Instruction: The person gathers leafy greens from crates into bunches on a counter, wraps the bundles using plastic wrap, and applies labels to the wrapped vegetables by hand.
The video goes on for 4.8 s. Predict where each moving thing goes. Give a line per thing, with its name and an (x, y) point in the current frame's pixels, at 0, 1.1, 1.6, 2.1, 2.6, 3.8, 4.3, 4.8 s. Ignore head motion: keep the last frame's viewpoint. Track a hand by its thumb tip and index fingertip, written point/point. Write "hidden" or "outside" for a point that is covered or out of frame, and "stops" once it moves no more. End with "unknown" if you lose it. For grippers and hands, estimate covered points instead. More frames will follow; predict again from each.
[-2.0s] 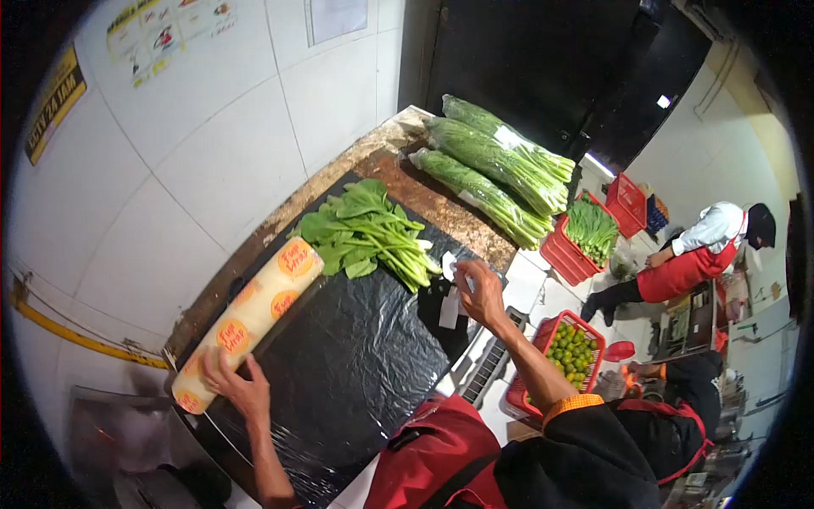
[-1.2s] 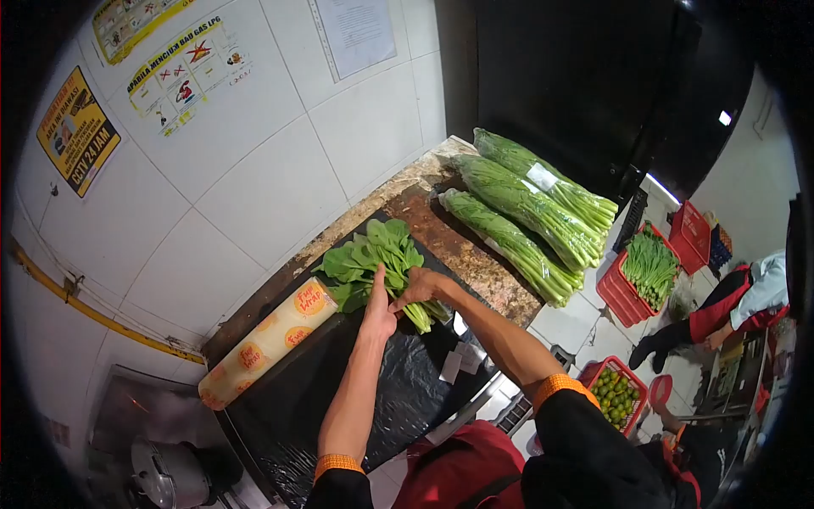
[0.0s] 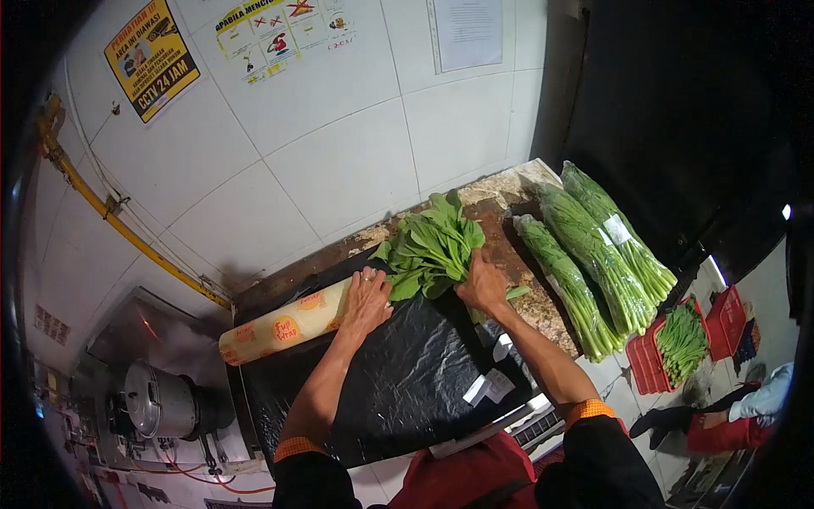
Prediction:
bunch of leafy greens: (439, 252) (440, 264) (440, 257) (442, 257) (449, 259) (443, 268) (448, 275) (442, 272)
left hand: (388, 308)/(383, 287) (443, 280)/(458, 281) (436, 267)/(458, 270) (434, 252)/(466, 252) (437, 257)/(469, 256) (431, 268)/(471, 258) (432, 278)/(473, 270) (438, 272)/(472, 263)
right hand: (461, 285)/(478, 259) (496, 292)/(495, 285) (472, 277)/(472, 277) (502, 301)/(497, 305) (497, 295)/(489, 292) (504, 297)/(500, 289) (502, 214)/(502, 204) (510, 331)/(513, 325)

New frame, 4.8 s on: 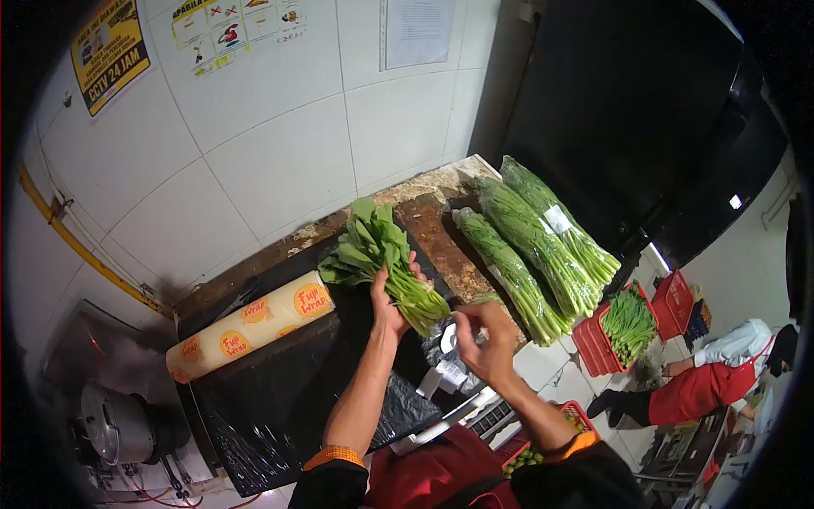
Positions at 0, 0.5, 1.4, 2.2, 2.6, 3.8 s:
bunch of leafy greens: (384, 265) (421, 262) (381, 258) (398, 271) (426, 272) (401, 270)
single green leaf with stem: hidden hidden (421, 264) (586, 402) (576, 393) (454, 272)
left hand: (381, 264)/(415, 254) (415, 259)/(426, 260) (387, 274)/(404, 270) (421, 265)/(417, 269) (439, 273)/(442, 272) (444, 334)/(419, 286)
right hand: (460, 317)/(462, 311) (442, 289)/(442, 281) (433, 291)/(441, 290) (585, 434)/(583, 431) (577, 425)/(576, 422) (451, 299)/(450, 297)

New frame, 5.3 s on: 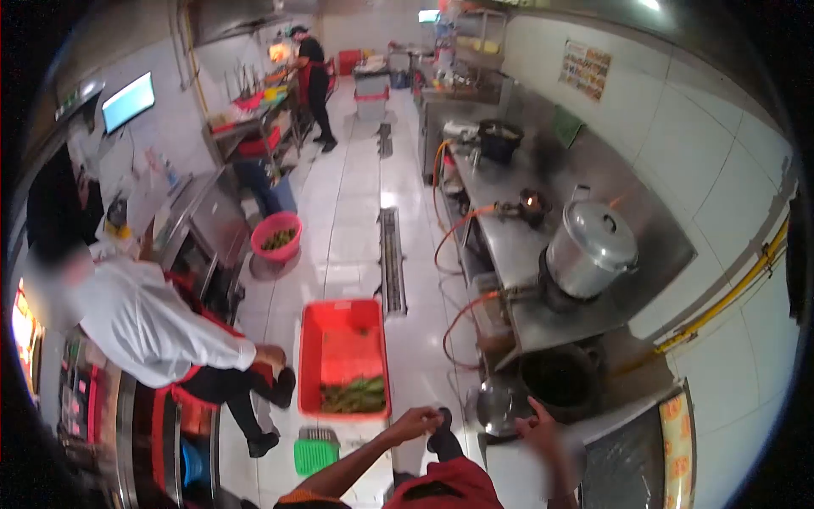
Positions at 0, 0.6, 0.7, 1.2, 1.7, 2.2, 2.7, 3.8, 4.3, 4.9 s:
clear plastic tub with white residue: hidden hidden hidden hidden hidden hidden (415, 46) (442, 60) (446, 65) (432, 65)
left hand: (440, 418)/(440, 420) (354, 331)/(350, 339) (352, 307)/(349, 315) (378, 170)/(378, 175) (353, 160)/(352, 165) (372, 106)/(371, 109) (360, 116)/(360, 117) (417, 69)/(417, 71) (445, 72)/(445, 74) (430, 71)/(428, 73)
right hand: (518, 423)/(529, 401) (433, 106)/(437, 102) (425, 136)/(423, 134) (432, 177)/(434, 183) (381, 104)/(381, 106) (398, 98)/(397, 99) (403, 69)/(403, 70) (448, 69)/(450, 71) (453, 75)/(458, 75) (441, 72)/(440, 74)

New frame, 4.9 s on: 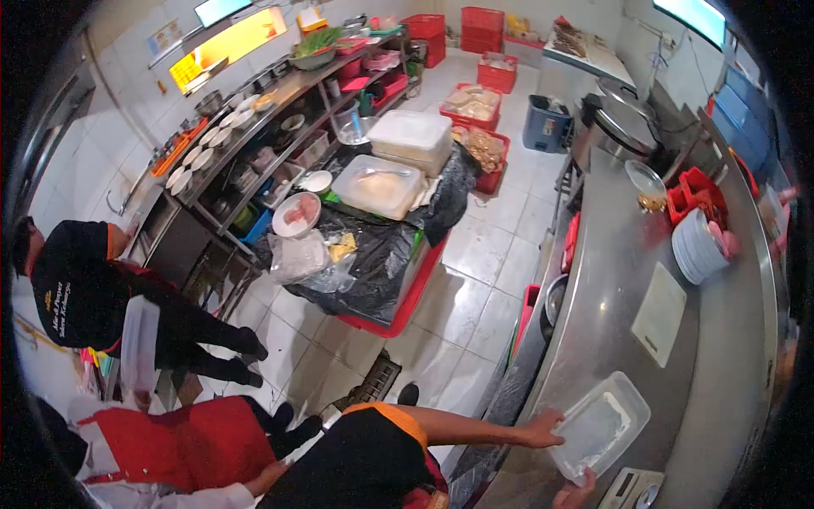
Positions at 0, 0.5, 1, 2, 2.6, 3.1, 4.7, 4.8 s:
clear plastic tub with white residue: (599, 426) (418, 284) (379, 264) (364, 252) (364, 252) (364, 252) hidden hidden
translucent plastic container: (140, 344) (140, 344) (140, 344) (140, 344) (140, 344) (154, 292) outside outside
yellow food scrap: (342, 247) (342, 247) (338, 248) (328, 250) (275, 305) hidden (162, 488) (138, 487)
left hand: (563, 440)/(560, 414) (364, 271)/(366, 258) (345, 248)/(350, 241) (317, 249)/(312, 241) (293, 369)/(293, 368) (319, 445)/(318, 445) outside outside
right hand: (590, 470)/(584, 464) (465, 326)/(461, 309) (406, 292)/(406, 287) (319, 224)/(315, 234) (247, 278)/(252, 293) (158, 288)/(169, 297) (165, 502)/(163, 493) (158, 507)/(159, 497)

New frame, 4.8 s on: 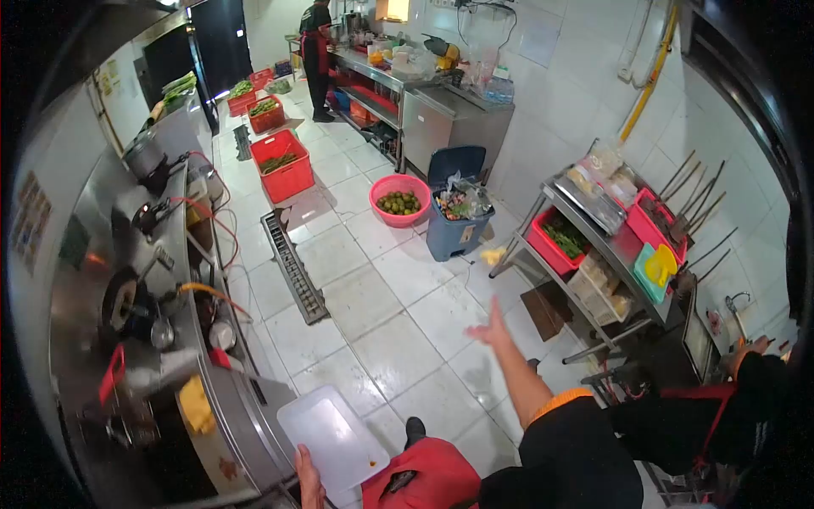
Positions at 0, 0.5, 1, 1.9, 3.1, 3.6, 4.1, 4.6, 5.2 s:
translucent plastic container: (332, 438) (273, 270) (244, 168) (223, 97) (218, 53) (211, 24) (195, 18) (187, 19) (193, 23)
left hand: (299, 445)/(307, 439) (248, 270)/(262, 277) (225, 163)/(232, 170) (206, 101)/(212, 104) (212, 71)/(215, 74) (202, 50)/(203, 52) (193, 31)/(192, 32) (189, 26)/(187, 27) (186, 58)/(184, 59)
right hand: (469, 315)/(478, 308) (401, 269)/(405, 276) (325, 183)/(327, 186) (233, 84)/(234, 90) (226, 53)/(226, 48) (216, 27)/(218, 23) (198, 20)/(201, 15) (190, 22)/(190, 18) (200, 20)/(200, 20)

